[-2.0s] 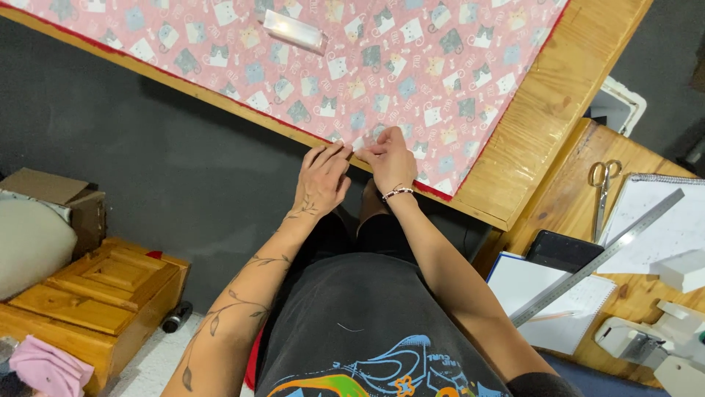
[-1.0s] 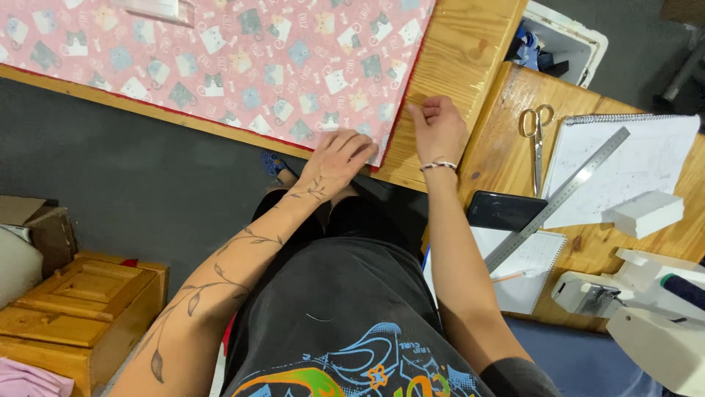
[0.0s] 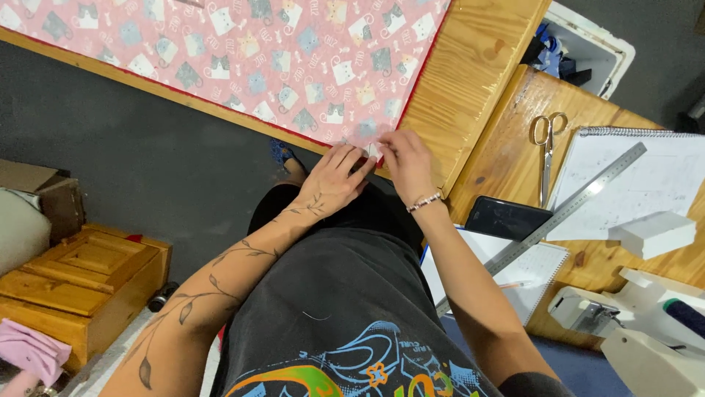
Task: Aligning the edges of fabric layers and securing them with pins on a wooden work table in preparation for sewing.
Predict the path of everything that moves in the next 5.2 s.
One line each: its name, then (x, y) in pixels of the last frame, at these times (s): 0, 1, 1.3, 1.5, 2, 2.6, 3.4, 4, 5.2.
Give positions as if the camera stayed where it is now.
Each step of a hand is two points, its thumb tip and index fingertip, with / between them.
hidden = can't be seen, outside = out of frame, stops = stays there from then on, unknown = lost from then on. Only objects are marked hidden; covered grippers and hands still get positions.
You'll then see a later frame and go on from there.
pink cat-print fabric layered with red plush: (253, 55) (269, 66) (269, 72) (272, 72) (239, 45) outside outside outside outside
left hand: (364, 182)/(373, 159) (360, 180)/(374, 163) (350, 191)/(362, 172) (351, 187)/(353, 183) (355, 186)/(356, 177) (364, 193)/(385, 151) (413, 82)/(423, 83) (417, 75)/(417, 93) outside
right hand: (381, 148)/(377, 140) (382, 161)/(380, 159) (376, 162)/(376, 159) (377, 161)/(377, 159) (375, 162)/(390, 157) (461, 7)/(467, 9) (403, 98)/(405, 98) (411, 93)/(414, 92) outside

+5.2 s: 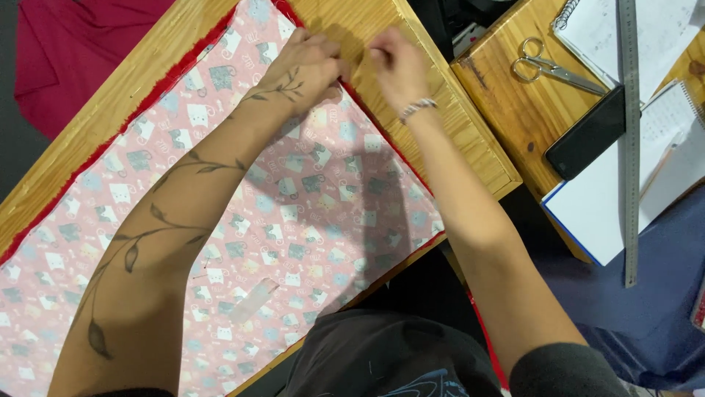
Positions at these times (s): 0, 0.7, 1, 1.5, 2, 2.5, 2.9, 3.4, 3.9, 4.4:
pink cat-print fabric layered with red plush: (209, 248) (209, 241) (207, 246) (217, 247) (145, 277) (149, 276) (150, 277) (161, 286) (169, 290) (155, 265)
left hand: (335, 100)/(338, 84) (334, 79)/(341, 61) (329, 80)/(336, 76) (327, 71)/(338, 83) (301, 94)/(273, 62) (296, 119)/(250, 88) (294, 121)/(249, 89) (302, 134)/(282, 119) (297, 134)/(276, 105) (283, 63)/(279, 35)
right hand: (375, 54)/(371, 49) (351, 106)/(348, 108) (348, 100)/(344, 98) (341, 95)/(352, 92) (287, 42)/(286, 38) (223, 13)/outside (260, 54)/(247, 38) (292, 146)/(274, 130) (152, 95)/(149, 98) (322, 85)/(333, 91)

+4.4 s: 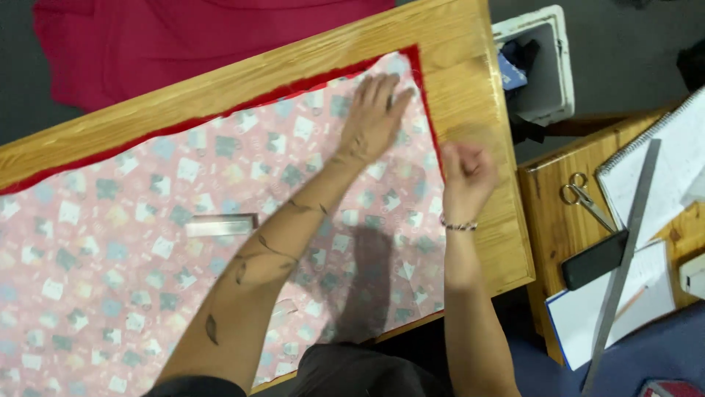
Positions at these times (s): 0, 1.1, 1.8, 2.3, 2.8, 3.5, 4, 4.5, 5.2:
pink cat-print fabric layered with red plush: (204, 248) (269, 242) (273, 241) (276, 239) (242, 237) (242, 237) (194, 266) (193, 269) (177, 267)
left hand: (398, 109)/(409, 87) (403, 65)/(402, 50) (413, 54)/(406, 45) (411, 63)/(404, 53) (387, 34)/(365, 23) (224, 214)/(214, 193) (311, 112)/(313, 96) (308, 80)/(295, 77) (323, 85)/(321, 75)
right hand: (442, 144)/(452, 153) (414, 95)/(412, 88) (409, 87)/(407, 85) (408, 74)/(414, 72) (316, 196)/(317, 191) (233, 271)/(225, 267) (362, 98)/(359, 92) (346, 72)/(345, 70) (344, 72)/(342, 69)

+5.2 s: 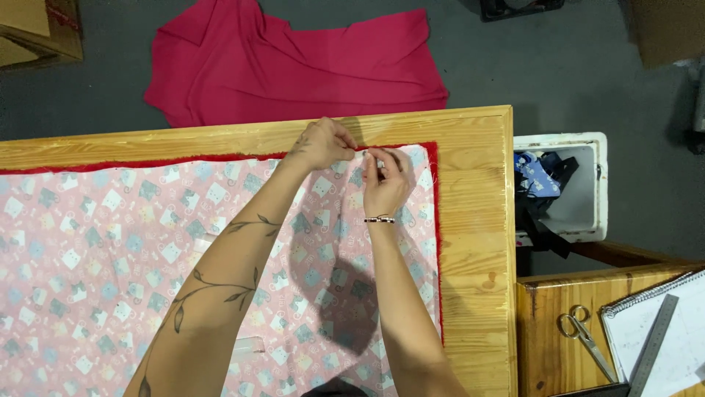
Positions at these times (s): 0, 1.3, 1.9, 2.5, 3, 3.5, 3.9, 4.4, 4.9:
pink cat-print fabric layered with red plush: (176, 276) (191, 273) (191, 273) (191, 273) (191, 273) (191, 273) (191, 273) (191, 273) (211, 277)
clear plastic pin box: (221, 247) (221, 247) (221, 247) (237, 288) (253, 323) (326, 363) (499, 354) (493, 349) (493, 349)
clear plastic box lid: (248, 347) (248, 347) (248, 347) (248, 347) (248, 347) (233, 364) (335, 333) (470, 314) (465, 310)
left hand: (354, 156)/(355, 148) (340, 135)/(352, 126) (310, 385)/(321, 375) (194, 307)/(192, 301) (208, 326)/(211, 326) outside/(212, 369) (327, 376)/(319, 347) (480, 358)/(462, 320) outside
right hand: (372, 153)/(371, 150) (387, 166)/(393, 145) (299, 233)/(288, 220) (235, 303)/(239, 279) (265, 337)/(263, 319) (308, 376)/(327, 362) (473, 346)/(505, 349) (464, 374)/(477, 370) (386, 378)/(423, 348)

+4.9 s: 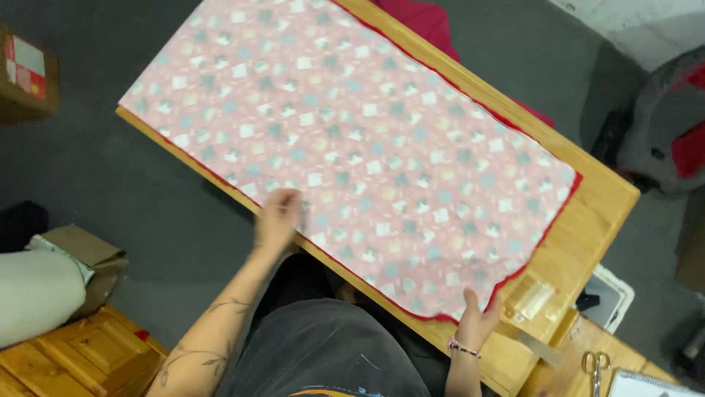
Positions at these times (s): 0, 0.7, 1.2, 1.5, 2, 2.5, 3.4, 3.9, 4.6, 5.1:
pink cat-print fabric layered with red plush: (352, 154) (327, 109) (329, 116) (324, 108) (306, 90) (327, 114) (331, 129) (319, 129) (385, 0) (303, 171)
left hand: (297, 198)/(300, 196) (90, 84)/(131, 122) (140, 87)/(154, 101) (112, 44)/(129, 57) (231, 133)/(255, 113) (266, 180)/(291, 175) (255, 75)/(252, 74) (262, 64)/(259, 74) outside (204, 157)/(197, 169)
right hand: (469, 289)/(499, 293) (220, 95)/(247, 77) (191, 119)/(225, 98) (184, 119)/(221, 103) (337, 114)/(322, 113) (353, 167)/(368, 164) (364, 189)/(378, 190) (359, 143)/(363, 150) (432, 121)/(443, 114) (344, 236)/(348, 236)

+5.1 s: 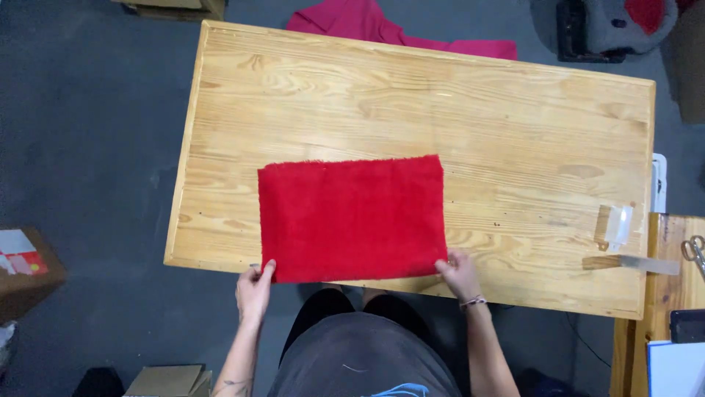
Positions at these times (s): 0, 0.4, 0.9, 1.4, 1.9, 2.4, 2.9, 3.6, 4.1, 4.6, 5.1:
pink cat-print fabric layered with red plush: (352, 221) (343, 213) (301, 215) (361, 266) outside outside outside outside outside hidden hidden
left hand: (275, 263)/(270, 275) (300, 200)/(287, 206) (267, 161)/(271, 166) (409, 298)/(402, 294) outside outside outside outside outside outside outside
right hand: (428, 262)/(430, 258) (413, 204)/(425, 203) (381, 285)/(377, 274) outside outside outside outside outside outside outside outside

